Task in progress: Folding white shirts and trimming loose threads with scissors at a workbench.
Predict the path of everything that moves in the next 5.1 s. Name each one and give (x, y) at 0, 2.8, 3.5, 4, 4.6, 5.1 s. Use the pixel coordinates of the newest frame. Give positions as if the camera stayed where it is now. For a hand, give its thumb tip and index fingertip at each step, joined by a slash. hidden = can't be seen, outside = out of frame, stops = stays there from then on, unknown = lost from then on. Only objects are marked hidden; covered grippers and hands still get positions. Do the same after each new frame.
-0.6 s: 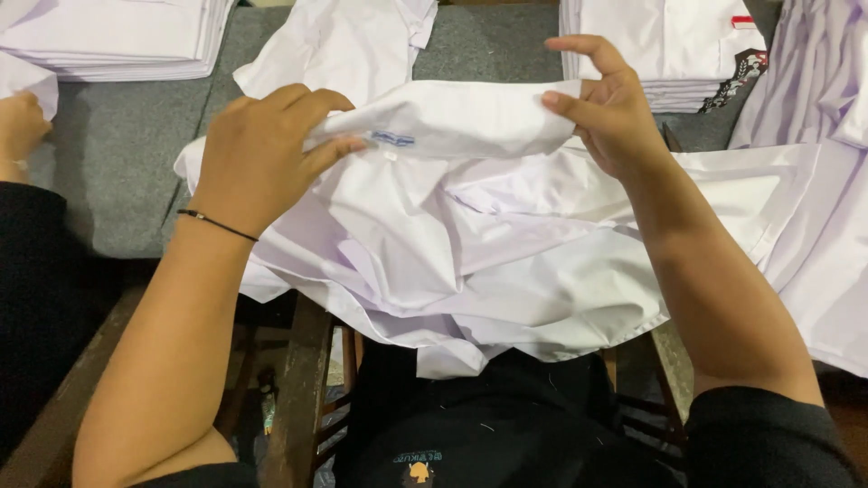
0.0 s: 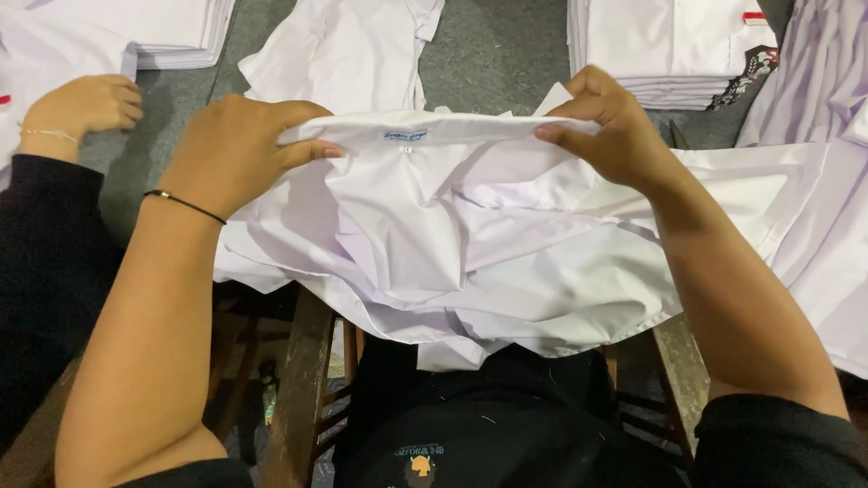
white shirt with crest and flag patch: (468, 237) (512, 199) (512, 196) (525, 207) (546, 225) (532, 213)
left hand: (337, 152)/(319, 121) (368, 178)/(353, 178) (321, 147)/(323, 153) (462, 351)/(485, 337) (481, 103)/(503, 148) (372, 78)/(363, 85)

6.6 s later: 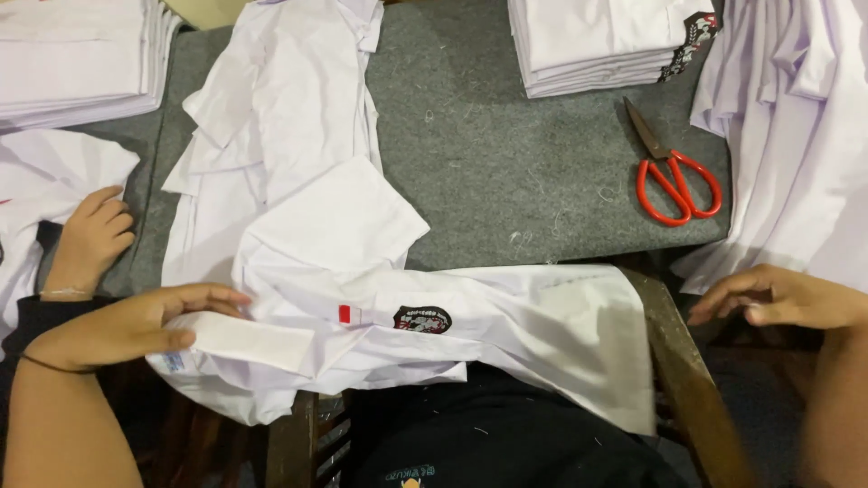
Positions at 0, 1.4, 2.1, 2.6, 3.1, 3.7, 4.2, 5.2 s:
white shirt with crest and flag patch: (400, 312) (447, 228) (417, 251) (417, 259) (414, 257) (426, 266) stops
left hand: (209, 336)/(249, 303) (44, 106)/(70, 122) (257, 259)/(267, 209) (230, 283)/(240, 254) (231, 239)/(219, 243) (221, 244)/(211, 266) (240, 240)/(224, 215) (401, 268)/(399, 229)

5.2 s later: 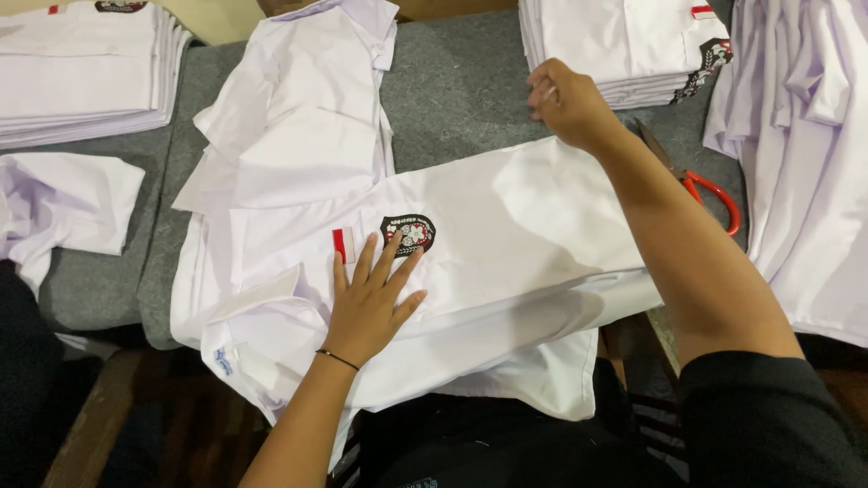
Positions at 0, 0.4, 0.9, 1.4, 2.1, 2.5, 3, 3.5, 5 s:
left hand: (421, 293)/(419, 253) (420, 291)/(417, 252) (420, 292)/(417, 250) (419, 290)/(416, 251) (421, 294)/(417, 249) (421, 291)/(418, 249) (421, 292)/(419, 252) (428, 286)/(418, 246) (411, 248)/(380, 213)
right hand: (543, 108)/(533, 96) (554, 184)/(553, 181) (530, 137)/(535, 137) (543, 104)/(542, 127) (569, 104)/(564, 123) (586, 112)/(572, 123) (582, 115)/(557, 136) (486, 229)/(483, 192) (535, 227)/(538, 187)

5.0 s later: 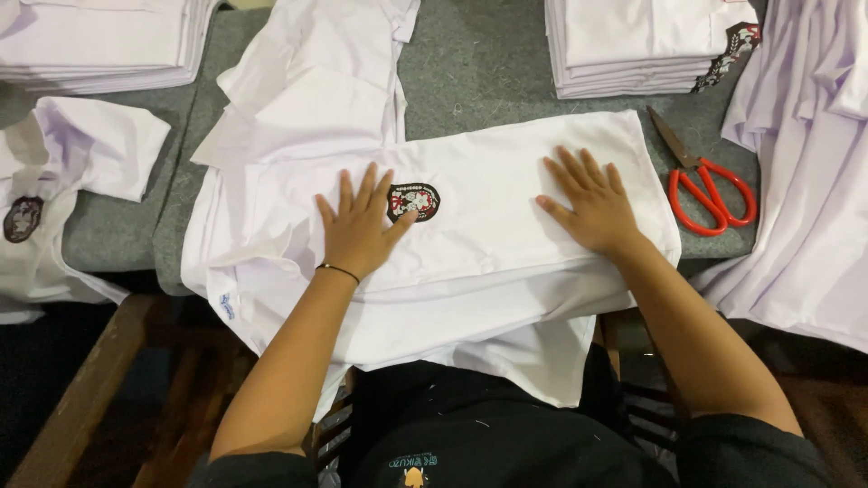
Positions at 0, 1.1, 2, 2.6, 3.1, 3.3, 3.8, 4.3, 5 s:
left hand: (413, 211)/(386, 176) (411, 190)/(391, 161) (361, 234)/(330, 202) (395, 262)/(387, 221) (359, 226)/(358, 203) (361, 204)/(364, 179) (406, 215)/(406, 189) (492, 223)/(471, 170) (306, 98)/(299, 114)
right hand: (538, 201)/(545, 164) (557, 151)/(560, 125) (585, 213)/(584, 177) (608, 216)/(612, 183) stops

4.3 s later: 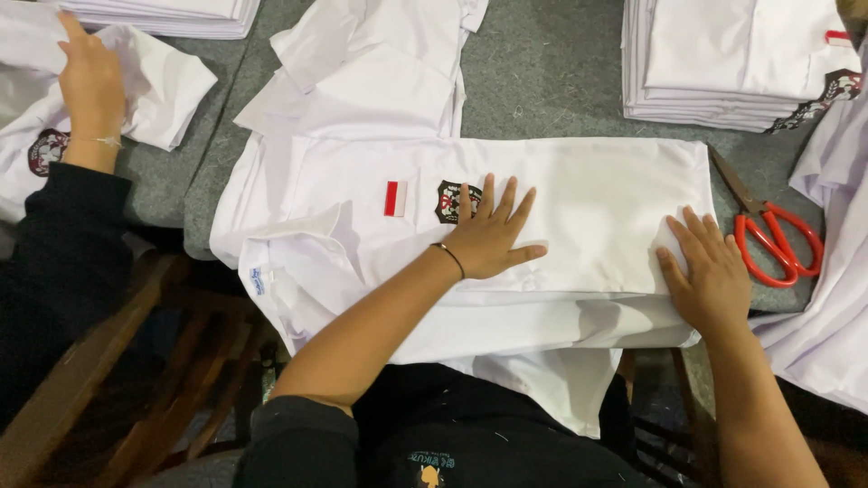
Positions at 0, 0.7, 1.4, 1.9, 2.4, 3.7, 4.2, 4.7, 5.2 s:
left hand: (543, 241)/(527, 182) (374, 81)/(360, 96) (452, 124)/(444, 84) (451, 125)/(444, 89) (436, 94)/(441, 85) (589, 243)/(582, 197) (593, 269)/(579, 218) (568, 280)/(558, 223) (422, 262)/(399, 209)
right hand: (664, 253)/(672, 219) (665, 255)/(673, 220) (665, 256)/(674, 220) (667, 258)/(674, 222) (664, 256)/(675, 220) (666, 257)/(674, 220) (577, 228)/(575, 194) (629, 186)/(640, 150) (645, 182)/(653, 152)

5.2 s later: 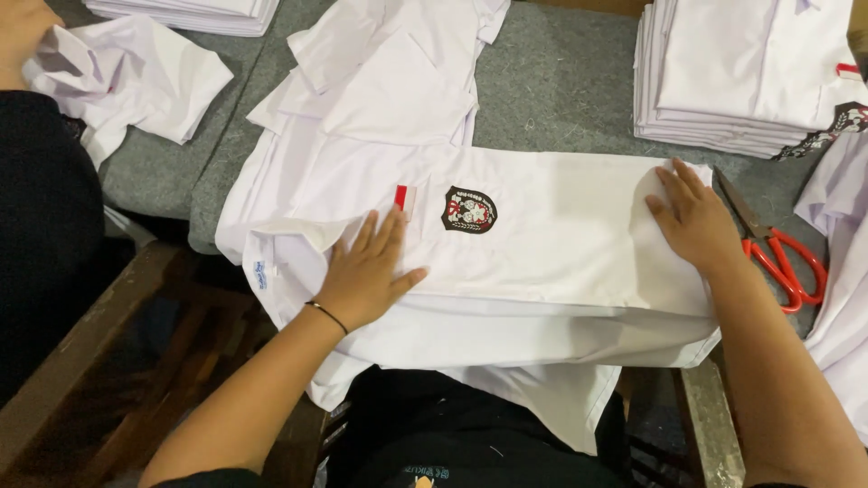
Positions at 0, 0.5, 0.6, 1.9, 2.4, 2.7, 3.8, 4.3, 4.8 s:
white shirt with crest and flag patch: (475, 282) (478, 278) (479, 277) (498, 232) (497, 235) (497, 236) (486, 230) stops
left hand: (429, 265)/(408, 211) (364, 110)/(338, 64) (350, 119)/(311, 75) (383, 196)/(384, 182) (322, 175)/(334, 169) (318, 194)/(334, 177) (516, 257)/(505, 221) (514, 243)/(507, 221) (537, 229)/(533, 234)
right hand: (655, 199)/(663, 169) (696, 183)/(689, 158) (703, 181)/(695, 162) (650, 257)/(649, 221) (681, 271)/(667, 240) (670, 268)/(666, 250) (534, 229)/(538, 227) (553, 213)/(550, 214) (709, 237)/(703, 238)

